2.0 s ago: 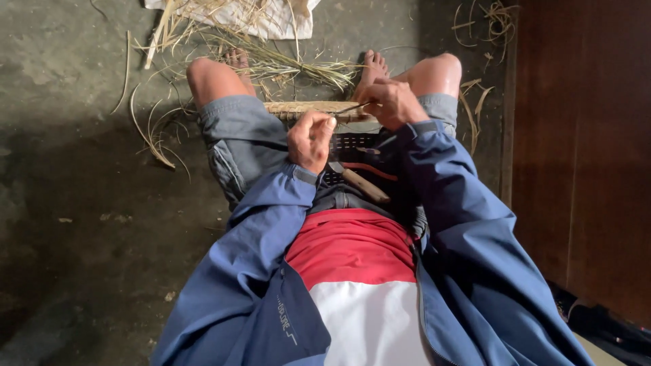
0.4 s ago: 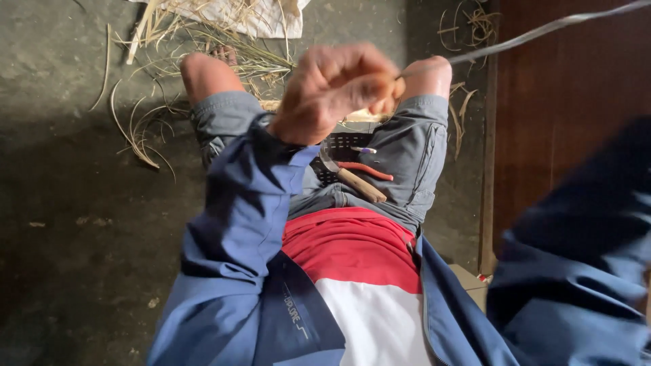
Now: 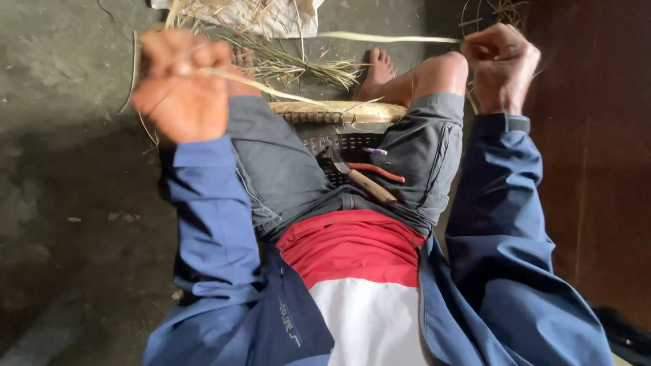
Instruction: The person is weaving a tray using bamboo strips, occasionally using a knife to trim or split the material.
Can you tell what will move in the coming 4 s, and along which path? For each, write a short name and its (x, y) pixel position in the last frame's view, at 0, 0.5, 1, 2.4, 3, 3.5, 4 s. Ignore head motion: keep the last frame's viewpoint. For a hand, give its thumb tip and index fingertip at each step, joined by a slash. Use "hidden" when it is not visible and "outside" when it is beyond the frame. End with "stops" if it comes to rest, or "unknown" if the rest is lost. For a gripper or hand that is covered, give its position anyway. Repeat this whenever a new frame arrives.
long thin bamboo strip: (387, 39) (409, 66) hidden (377, 81) (372, 87) (373, 85) (366, 87)
left hand: (173, 67)/(159, 64) (125, 68)/(129, 58) (287, 56)/(278, 38) (330, 101)/(333, 98) (347, 126)/(344, 123) (350, 126)/(344, 123) (353, 125)/(347, 121)
right hand: (473, 47)/(469, 44) (637, 88)/(628, 79) (431, 88)/(426, 79) (363, 102)/(372, 102) (354, 109)/(358, 105) stops

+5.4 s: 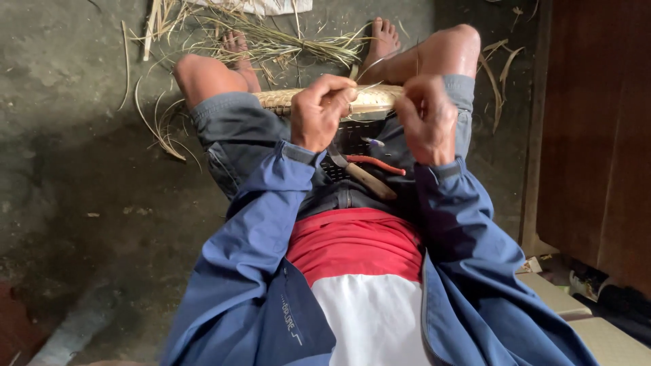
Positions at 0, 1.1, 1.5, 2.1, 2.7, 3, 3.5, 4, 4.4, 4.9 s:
wooden-handled knife: (362, 176) (436, 196) (412, 142) (408, 145) (413, 142) (445, 122) (400, 154) (407, 149) (431, 134) (401, 154)
long thin bamboo strip: (366, 69) (355, 72) (385, 86) (371, 90) (378, 95) (373, 102) (374, 92) (372, 90) (368, 102) (368, 95)
left hand: (354, 90)/(355, 85) (353, 94)/(353, 84) (374, 108)/(376, 99) (373, 115)/(380, 110) (370, 123)/(381, 113) (360, 120)/(365, 113) (366, 114)/(367, 116) (368, 115)/(368, 117) (350, 116)/(353, 101) (362, 118)/(365, 109)
right hand: (401, 103)/(405, 95) (401, 167)/(383, 146) (402, 124)/(398, 109) (395, 120)/(382, 99) (407, 117)/(394, 100) (439, 98)/(431, 81) (385, 123)/(377, 102) (396, 116)/(387, 92) (423, 102)/(413, 73) (386, 122)/(375, 95)

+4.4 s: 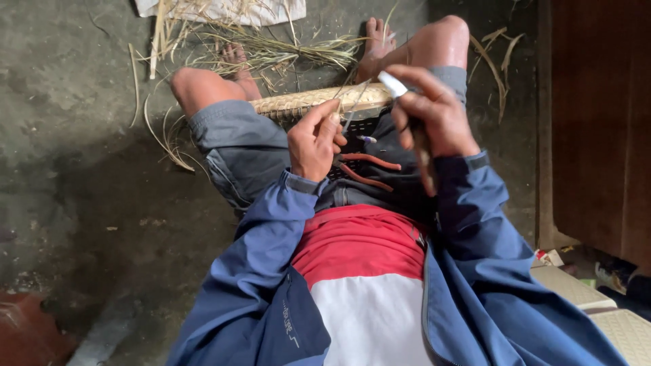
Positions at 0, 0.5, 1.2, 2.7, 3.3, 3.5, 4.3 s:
wooden-handled knife: (416, 128) (388, 151) (391, 138) (391, 139) (386, 159) (397, 155) (393, 157)
left hand: (335, 117)/(337, 102) (345, 117)/(348, 108) (355, 125)/(359, 118) (349, 120)/(348, 114) (349, 120)/(349, 119) (348, 119)/(350, 123) (351, 120)/(352, 124)
right hand: (402, 97)/(390, 69) (369, 119)/(356, 94) (372, 105)/(372, 109) (384, 108)/(363, 106) (367, 127)/(355, 112) (380, 117)/(369, 99) (369, 122)/(360, 111)

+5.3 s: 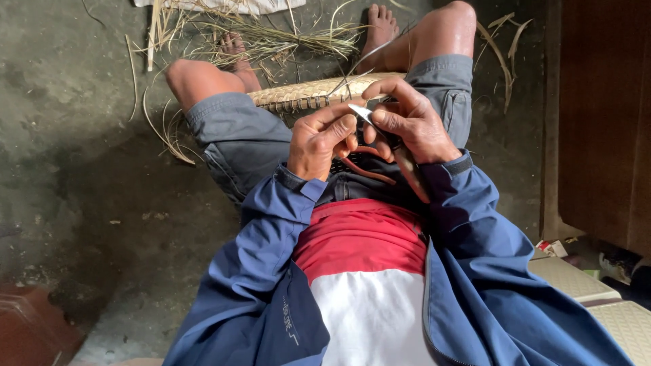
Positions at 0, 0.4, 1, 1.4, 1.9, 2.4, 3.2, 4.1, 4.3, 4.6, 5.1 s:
wooden-handled knife: (398, 148) (398, 150) (406, 146) (413, 143) (402, 151) (404, 150) (405, 149) (398, 146) (398, 145) (403, 146) (413, 144)
left hand: (355, 115)/(359, 104) (356, 118)/(359, 105) (353, 122)/(359, 113) (355, 120)/(357, 105) (362, 124)/(365, 107) (359, 127)/(364, 112) (361, 126)/(357, 113) (359, 120)/(357, 120) stops
right hand: (371, 113)/(365, 93) (370, 116)/(366, 100) (384, 109)/(379, 100) (392, 114)/(381, 91) (376, 123)/(367, 98) (379, 122)/(370, 109) (384, 125)/(370, 97) (378, 121)/(367, 100) (376, 121)/(367, 102) (381, 118)/(370, 105) (392, 110)/(382, 97)

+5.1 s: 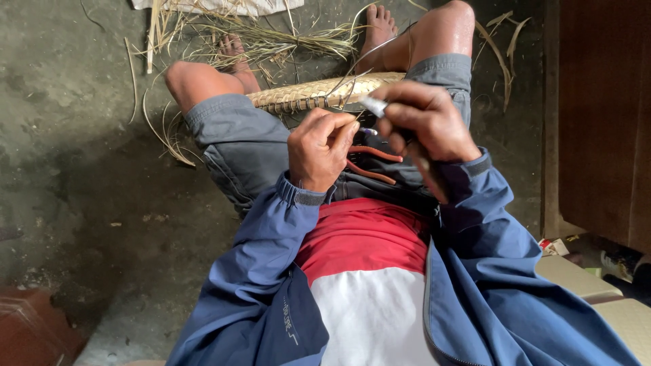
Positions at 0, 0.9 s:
long thin bamboo strip: (351, 81) (331, 88)
left hand: (354, 121)/(354, 119) (309, 106)/(307, 98)
right hand: (388, 110)/(379, 98) (367, 155)/(350, 141)

